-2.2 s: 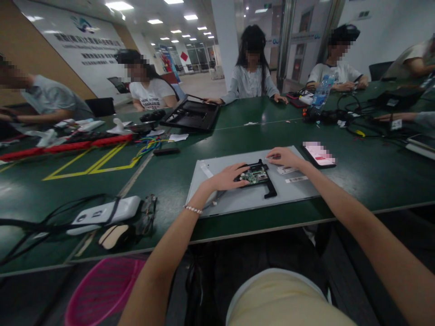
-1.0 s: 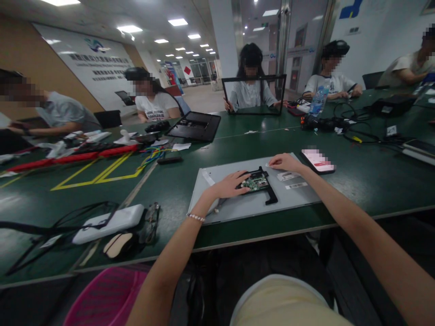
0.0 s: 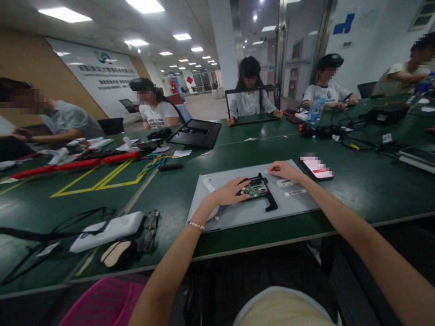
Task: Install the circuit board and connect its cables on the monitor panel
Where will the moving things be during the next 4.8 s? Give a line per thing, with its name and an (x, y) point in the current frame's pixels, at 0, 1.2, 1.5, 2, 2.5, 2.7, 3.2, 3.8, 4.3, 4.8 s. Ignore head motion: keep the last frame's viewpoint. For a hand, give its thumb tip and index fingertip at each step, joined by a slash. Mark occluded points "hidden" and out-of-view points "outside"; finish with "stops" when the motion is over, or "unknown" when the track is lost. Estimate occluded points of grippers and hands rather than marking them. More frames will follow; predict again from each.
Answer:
right hand: (270, 173)/(270, 173) (270, 171)/(268, 172) (264, 167)/(261, 168) (256, 175)/(252, 176) (257, 175)/(252, 176) (256, 176)/(252, 177) (256, 178)/(253, 179) (277, 178)/(274, 173) (283, 187)/(277, 186) (286, 187)/(278, 185)

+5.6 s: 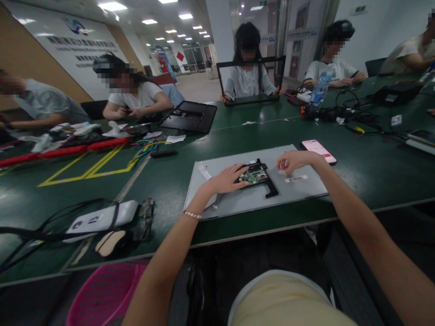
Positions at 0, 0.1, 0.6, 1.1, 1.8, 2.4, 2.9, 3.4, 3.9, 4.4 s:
small translucent tape piece: (283, 171) (283, 171) (283, 171) (282, 170) (282, 170) (271, 167) (265, 168) (264, 168) (266, 170) (266, 171)
right hand: (288, 174)/(279, 171) (288, 173)/(281, 171) (286, 174)/(283, 174) (285, 173)/(279, 169) (284, 173)/(281, 171) (271, 167)/(269, 167) (263, 167)/(262, 167) (262, 165)/(261, 166) (264, 168)/(264, 168) (267, 170)/(264, 169)

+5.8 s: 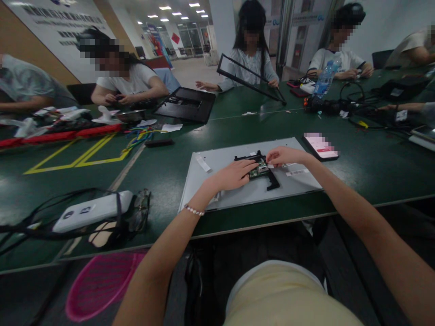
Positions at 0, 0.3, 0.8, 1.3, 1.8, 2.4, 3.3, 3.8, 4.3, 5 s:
white tape strip: (203, 162) (203, 162) (203, 162) (203, 162) (203, 162) (203, 162) (203, 162) (203, 162) (206, 164) (224, 178)
left hand: (249, 176)/(259, 166) (249, 176)/(259, 166) (249, 176)/(259, 166) (248, 175)/(260, 166) (249, 174)/(260, 165) (270, 171)/(271, 167) (266, 174)/(269, 172) (206, 150)/(204, 141) (199, 158)/(202, 158) (218, 171)/(218, 169)
right hand: (270, 165)/(268, 165) (271, 163)/(268, 163) (271, 162)/(272, 158) (270, 167)/(270, 163) (273, 166)/(271, 164) (270, 166)/(269, 164) (273, 168)/(270, 168) (272, 162)/(269, 163) (269, 165)/(267, 167) (245, 185)/(234, 178)

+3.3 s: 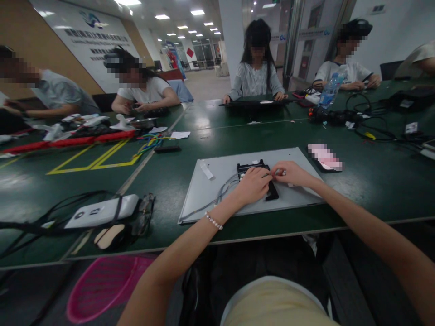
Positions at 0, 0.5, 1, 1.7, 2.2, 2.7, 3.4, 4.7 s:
white tape strip: (207, 171) (207, 171) (209, 172) (226, 187) (228, 190) (228, 187) (222, 182) hidden
left hand: (269, 184)/(272, 182) (210, 158)/(209, 149) (204, 166)/(206, 166) (221, 179)/(221, 177) (227, 193)/(229, 182) (225, 195)/(226, 183) (231, 197)/(233, 190) (232, 177)/(234, 171)
right hand: (276, 178)/(272, 178) (275, 172)/(272, 173) (272, 175)/(269, 176) (246, 195)/(236, 187) (236, 222)/(226, 200) (241, 228)/(229, 203) (278, 181)/(272, 172) (253, 168)/(248, 161)

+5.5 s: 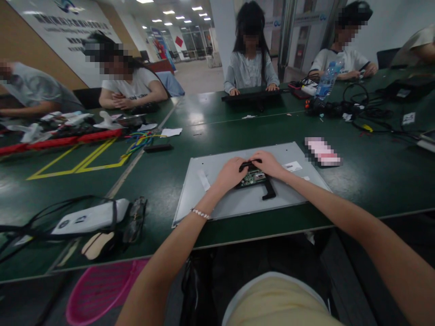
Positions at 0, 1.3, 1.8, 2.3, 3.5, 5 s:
left hand: (247, 167)/(249, 164) (247, 171)/(243, 153) (243, 189)/(245, 159) (246, 191)/(249, 161) stops
right hand: (254, 161)/(248, 162) (265, 160)/(264, 158) (265, 156)/(263, 157) (251, 161)/(248, 162) (251, 163)/(247, 164) (273, 155)/(269, 153)

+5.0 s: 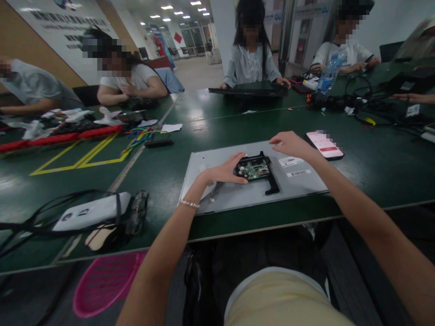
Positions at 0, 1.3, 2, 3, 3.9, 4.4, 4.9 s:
small translucent tape piece: hidden (284, 161) (284, 162) (272, 167) stops
left hand: (247, 184)/(247, 153) (258, 184)/(265, 160) (259, 180)/(271, 170) stops
right hand: (273, 148)/(269, 147) (290, 162)/(285, 160) (289, 162)/(284, 159) (273, 170)/(271, 167) (273, 167)/(274, 165) (272, 164)/(273, 161) (272, 170)/(271, 165)

